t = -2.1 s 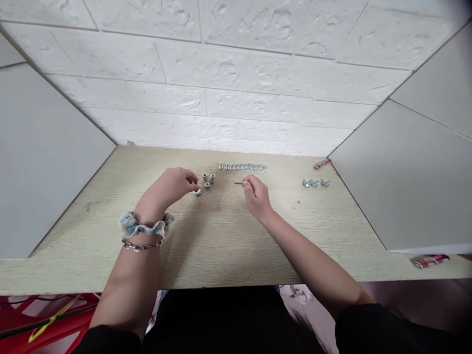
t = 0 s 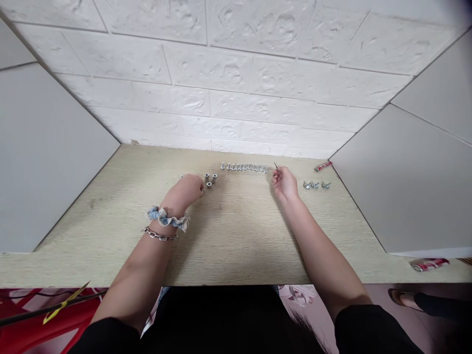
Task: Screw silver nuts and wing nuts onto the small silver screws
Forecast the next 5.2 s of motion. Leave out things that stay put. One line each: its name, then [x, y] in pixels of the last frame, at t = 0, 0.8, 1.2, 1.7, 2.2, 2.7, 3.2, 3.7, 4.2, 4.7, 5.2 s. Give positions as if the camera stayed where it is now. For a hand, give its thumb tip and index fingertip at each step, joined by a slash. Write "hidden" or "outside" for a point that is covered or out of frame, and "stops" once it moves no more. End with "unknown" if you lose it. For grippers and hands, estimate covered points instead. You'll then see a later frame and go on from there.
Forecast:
small silver screw: [276, 166] [271, 172] [268, 173] [267, 185] [272, 183] [274, 175] [270, 170] stops
left hand: [199, 192]/[201, 197] [198, 192]/[201, 196] [199, 193]/[202, 195] [199, 192]/[203, 194] [199, 193]/[204, 194] [198, 193]/[204, 194] [199, 193]/[203, 192] [202, 195]/[204, 188] [206, 194]/[204, 184] [211, 188]/[204, 182] [218, 166]/[207, 181]
right hand: [278, 168]/[278, 168] [273, 177]/[271, 169] [272, 178]/[265, 172] [269, 185]/[276, 187] [275, 184]/[276, 187] [276, 175]/[273, 174] [273, 172]/[267, 168] [274, 171]/[271, 161] [298, 168]/[293, 163] [273, 173]/[269, 163] [293, 175]/[291, 168]

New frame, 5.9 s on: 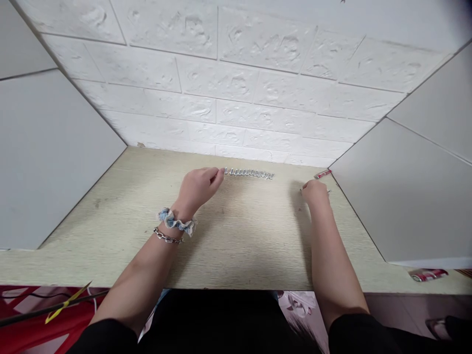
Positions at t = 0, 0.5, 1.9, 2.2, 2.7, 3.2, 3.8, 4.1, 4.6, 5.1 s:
small silver screw with nut: [303, 189] [247, 187] stops
left hand: [223, 171]/[214, 188] [245, 196]/[245, 185] [246, 190]/[248, 188] [246, 189]/[247, 188] stops
right hand: [307, 190]/[302, 189] [250, 185]/[250, 186] [248, 181]/[241, 191] [250, 182]/[242, 193] [246, 186]/[246, 187] [246, 189]/[246, 186] [247, 186]/[247, 192] [250, 184]/[249, 191] [248, 187]/[246, 191] [257, 186]/[252, 188]

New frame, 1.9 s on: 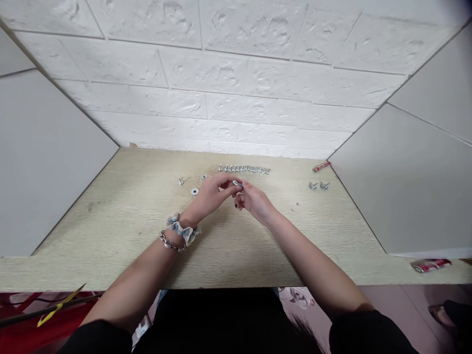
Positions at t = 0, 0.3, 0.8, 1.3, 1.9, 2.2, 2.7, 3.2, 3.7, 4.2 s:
right hand: [241, 178]/[234, 188] [242, 179]/[236, 190] [239, 182]/[240, 184] [239, 186]/[240, 183] [240, 183]/[241, 189] [243, 180]/[243, 187] [241, 183]/[240, 188] [251, 182]/[245, 184] [242, 180]/[244, 196] [241, 190]/[236, 188]

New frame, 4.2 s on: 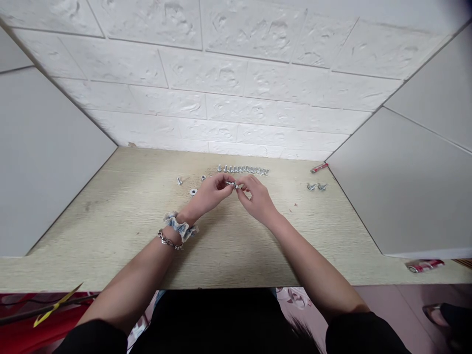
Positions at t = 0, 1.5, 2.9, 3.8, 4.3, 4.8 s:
right hand: [240, 190]/[235, 189] [240, 181]/[243, 198] [238, 185]/[240, 196] [239, 183]/[240, 197] [240, 190]/[235, 189] [240, 183]/[243, 195]

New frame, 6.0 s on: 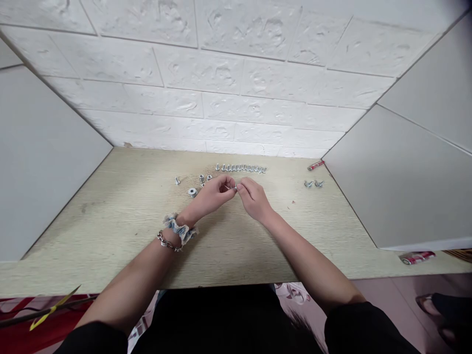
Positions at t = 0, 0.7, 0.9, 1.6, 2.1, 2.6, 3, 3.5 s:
right hand: [238, 185]/[241, 194] [238, 181]/[242, 195] [240, 180]/[239, 194] [236, 190]/[232, 186] [239, 181]/[239, 192] [239, 182]/[239, 190] [237, 186]/[234, 183] [239, 183]/[241, 189]

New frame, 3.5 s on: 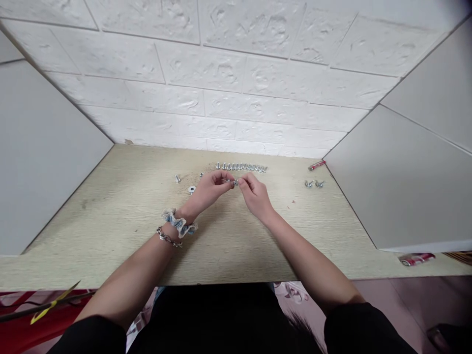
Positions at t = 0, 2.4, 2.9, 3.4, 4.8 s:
small silver screw with nut: [236, 182] [221, 170] [225, 173] [226, 172] [228, 180]
left hand: [237, 183]/[235, 183] [221, 168]/[220, 172] [225, 172]/[223, 175] [227, 174]/[225, 175] [229, 180]/[228, 181]

